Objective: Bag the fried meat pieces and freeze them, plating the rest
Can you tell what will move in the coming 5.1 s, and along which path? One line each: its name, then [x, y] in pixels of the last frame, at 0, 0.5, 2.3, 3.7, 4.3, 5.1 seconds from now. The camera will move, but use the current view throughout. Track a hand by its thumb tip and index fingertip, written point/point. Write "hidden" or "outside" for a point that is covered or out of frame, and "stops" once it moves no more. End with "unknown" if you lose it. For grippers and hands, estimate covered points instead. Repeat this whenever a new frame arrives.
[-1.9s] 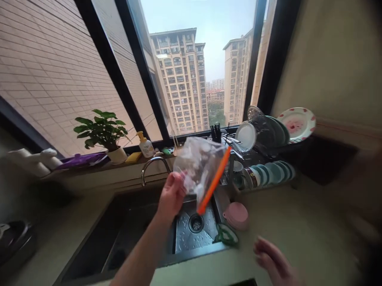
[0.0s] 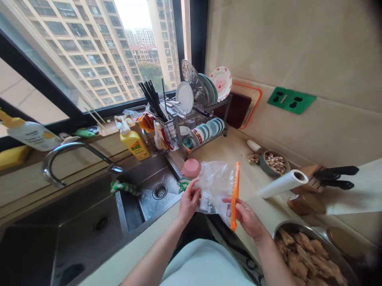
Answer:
clear zip bag with orange seal: [218, 189] [220, 193] hidden [254, 207] [254, 211] [249, 206]
pair of black chopsticks: hidden hidden [154, 81] outside outside outside
steel bowl of fried meat pieces: [312, 258] [312, 258] [312, 258] [312, 258] [320, 280] [329, 285]
right hand: [234, 199]/[223, 201] [232, 208]/[229, 212] [151, 56]/[152, 55] outside outside outside

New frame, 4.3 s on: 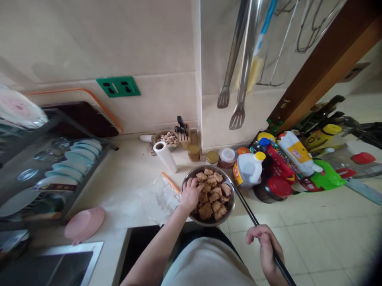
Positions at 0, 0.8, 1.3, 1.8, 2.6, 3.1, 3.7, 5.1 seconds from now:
pair of black chopsticks: [261, 233] [266, 217] [258, 207] [255, 203] [244, 197] [242, 214] [245, 200] [248, 218]
left hand: [196, 190]/[205, 185] [171, 186]/[169, 186] [190, 204]/[189, 197] [189, 211]/[186, 204] [191, 210]/[187, 204] [191, 208]/[189, 201] [193, 207]/[188, 200] [194, 206]/[189, 199]
right hand: [264, 234]/[252, 237] [257, 207]/[256, 207] [248, 200]/[247, 198] [244, 195]/[242, 192] [235, 191]/[233, 190] [234, 208]/[232, 208] [241, 192]/[238, 192] [245, 212]/[242, 212]

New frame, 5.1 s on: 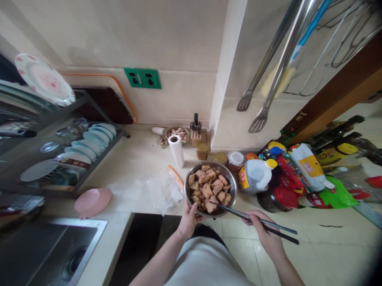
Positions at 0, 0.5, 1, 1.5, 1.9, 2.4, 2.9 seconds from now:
pair of black chopsticks: [254, 221] [235, 199] [267, 235] [253, 217] [228, 205] [208, 202] [205, 201]
steel bowl of fried meat pieces: [210, 189] [211, 189] [210, 189] [205, 193] [201, 195] [191, 196] [191, 195]
right hand: [252, 214]/[248, 215] [237, 192]/[233, 194] [264, 233]/[258, 228] [249, 210]/[242, 203] [223, 203]/[217, 199] [203, 202]/[198, 199] [211, 201]/[200, 200]

